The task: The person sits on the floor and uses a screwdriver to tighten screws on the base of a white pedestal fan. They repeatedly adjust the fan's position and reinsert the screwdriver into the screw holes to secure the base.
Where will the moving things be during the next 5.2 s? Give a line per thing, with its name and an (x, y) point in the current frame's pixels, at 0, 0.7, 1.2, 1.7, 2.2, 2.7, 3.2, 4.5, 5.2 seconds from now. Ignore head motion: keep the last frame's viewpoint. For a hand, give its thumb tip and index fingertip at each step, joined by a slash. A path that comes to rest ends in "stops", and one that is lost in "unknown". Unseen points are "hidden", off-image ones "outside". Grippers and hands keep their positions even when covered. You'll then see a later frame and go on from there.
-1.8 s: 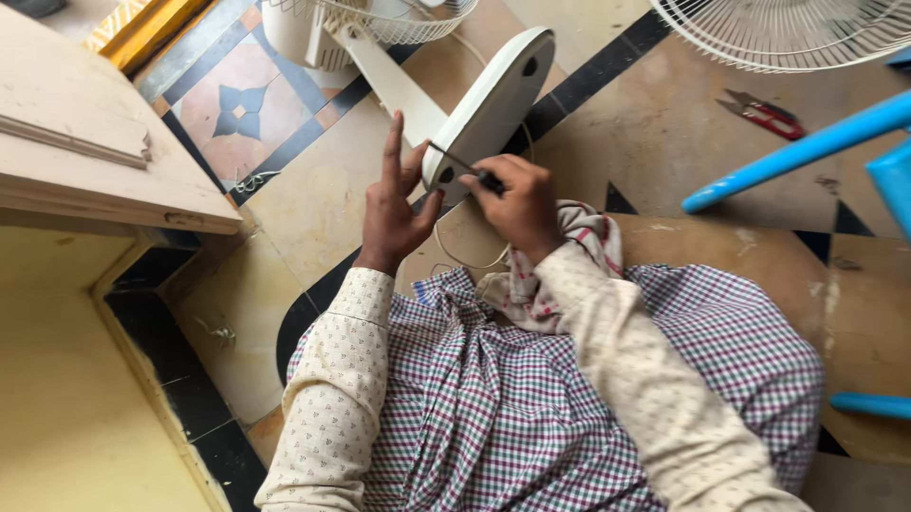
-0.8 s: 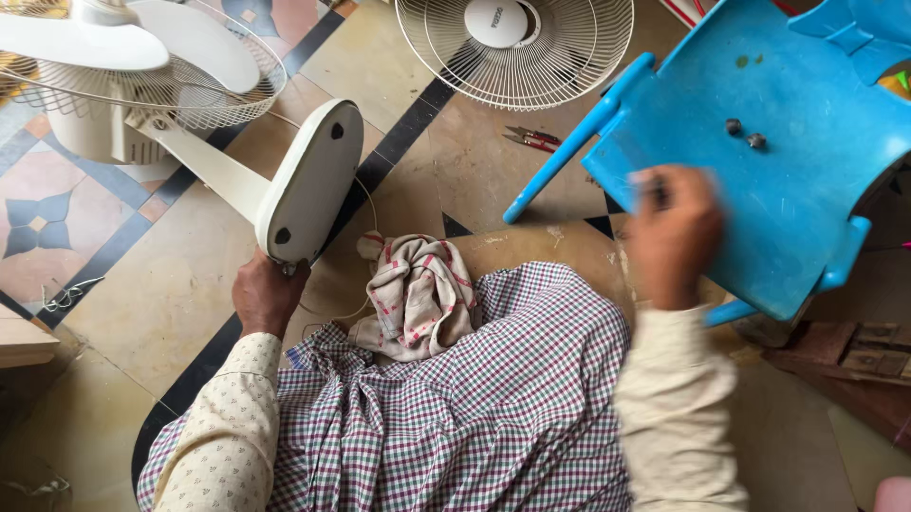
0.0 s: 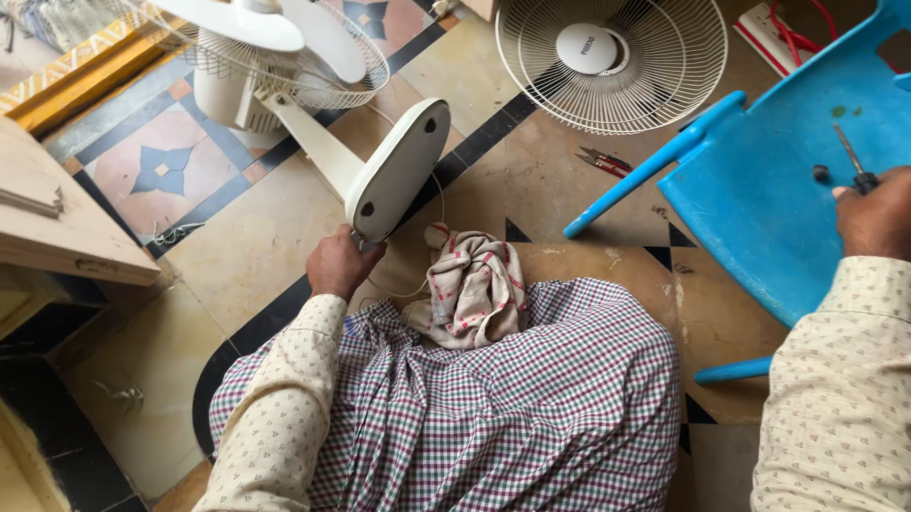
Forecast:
white pedestal fan: (325, 149) (328, 135) (328, 120) (340, 117) (341, 122) (350, 124) (355, 126) (358, 129) (357, 133)
black-handled screwdriver: (857, 165) (477, 203) (441, 209) (431, 206) (433, 201) (434, 202) (434, 207) (434, 218) (429, 219)
left hand: (385, 247)/(352, 239) (384, 221)/(364, 208) (381, 213)/(373, 205) (392, 213)/(379, 204) (397, 213)/(380, 207) (403, 212)/(388, 202) stops
right hand: (836, 190)/(857, 188) (456, 199)/(457, 208) (416, 224)/(422, 226) (409, 219)/(418, 222) (406, 214)/(411, 220) stops

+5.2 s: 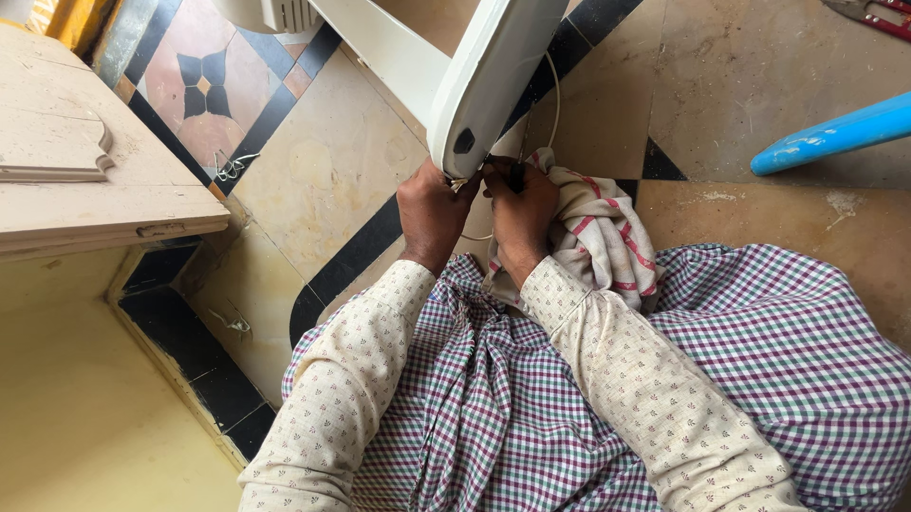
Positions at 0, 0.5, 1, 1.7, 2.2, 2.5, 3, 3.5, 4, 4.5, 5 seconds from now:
white pedestal fan: (399, 60) (385, 57) (373, 53) stops
black-handled screwdriver: (517, 165) (511, 150) (507, 144) (506, 141) (529, 147) (528, 177) (520, 183) (523, 185) (515, 187) (514, 188) (510, 182)
left hand: (482, 173)/(459, 161) (481, 171)/(459, 160) (474, 171)/(454, 154) (473, 169)/(451, 152) (472, 167)/(449, 151) stops
right hand: (488, 171)/(487, 167) (484, 166)/(494, 160) (478, 166)/(489, 161) (477, 165)/(486, 158) (528, 151)/(536, 133) (536, 197)/(537, 182) (523, 200)/(531, 184) (520, 196)/(527, 185) (519, 191)/(527, 190) (510, 198)/(525, 185) (512, 187)/(521, 188)

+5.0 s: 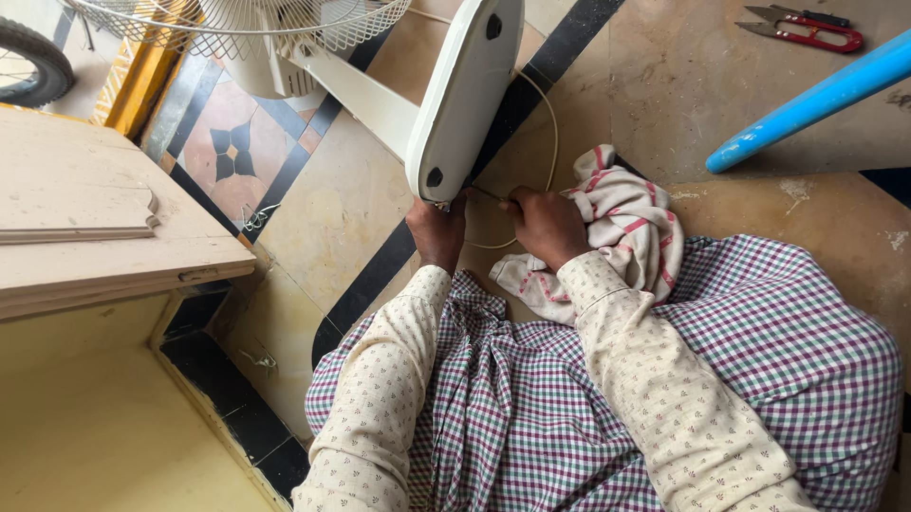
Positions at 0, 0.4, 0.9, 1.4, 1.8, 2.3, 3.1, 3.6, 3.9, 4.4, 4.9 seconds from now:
black-handled screwdriver: (503, 202) (505, 201) (503, 201) (497, 175) (498, 178) (499, 183) (500, 172) (496, 175) stops
right hand: (504, 206)/(514, 207) (500, 209)/(513, 199) (497, 201)/(510, 203) (472, 189)/(475, 183) (472, 190)/(473, 190) (475, 195)/(475, 189) (477, 189)/(481, 182) (479, 184)/(478, 188) (478, 186)/(476, 182) stops

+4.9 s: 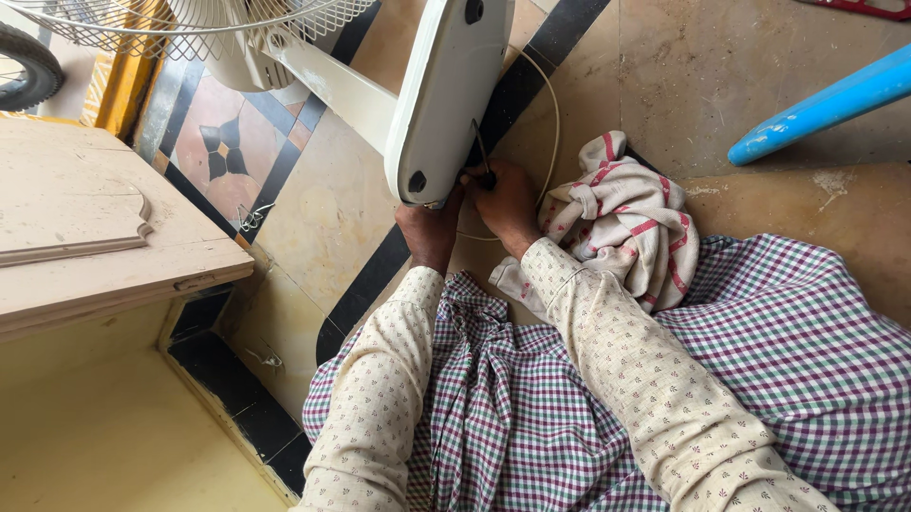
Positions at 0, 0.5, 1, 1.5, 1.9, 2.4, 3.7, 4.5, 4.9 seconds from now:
white pedestal fan: (347, 94) (348, 93) (348, 92) (355, 81) (355, 82) (351, 88) (351, 73) (345, 68) (343, 57)
black-handled screwdriver: (487, 168) (504, 150) (490, 162) (482, 163) (478, 172) (476, 168) (508, 191) (490, 192) (480, 193)
left hand: (460, 182)/(443, 175) (463, 182)/(443, 171) (462, 185)/(447, 174) (461, 184)/(378, 174) (478, 167)/(473, 138) (476, 161)/(466, 137) (466, 164)/(456, 159) (459, 160)/(450, 168) (457, 158)/(449, 162)
right hand: (464, 179)/(467, 179) (492, 165)/(491, 157) (463, 183)/(471, 176) (460, 177)/(466, 172) (470, 173)/(473, 172) (469, 176)/(469, 172) (507, 199)/(517, 189) (501, 204)/(504, 199) (485, 201)/(493, 203)

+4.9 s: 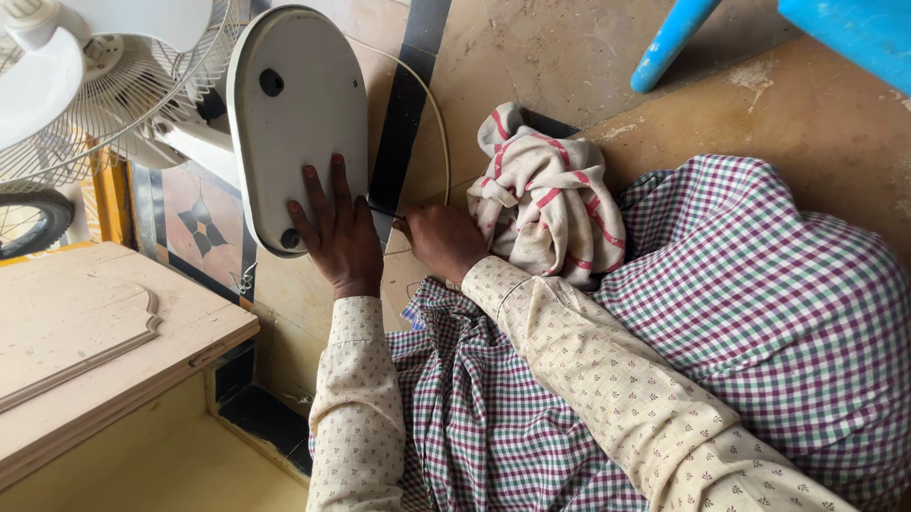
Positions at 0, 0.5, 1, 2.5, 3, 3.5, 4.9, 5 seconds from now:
left hand: (360, 196)/(356, 200) (365, 237)/(310, 242) (364, 214)/(344, 212) (352, 211)/(343, 215) (349, 208)/(337, 207) stops
right hand: (404, 226)/(415, 223) (394, 228)/(409, 222) (393, 231)/(402, 220) (385, 224)/(401, 221) (404, 224)/(407, 219) (395, 219)/(398, 207) (407, 226)/(399, 212) (404, 222)/(399, 210)

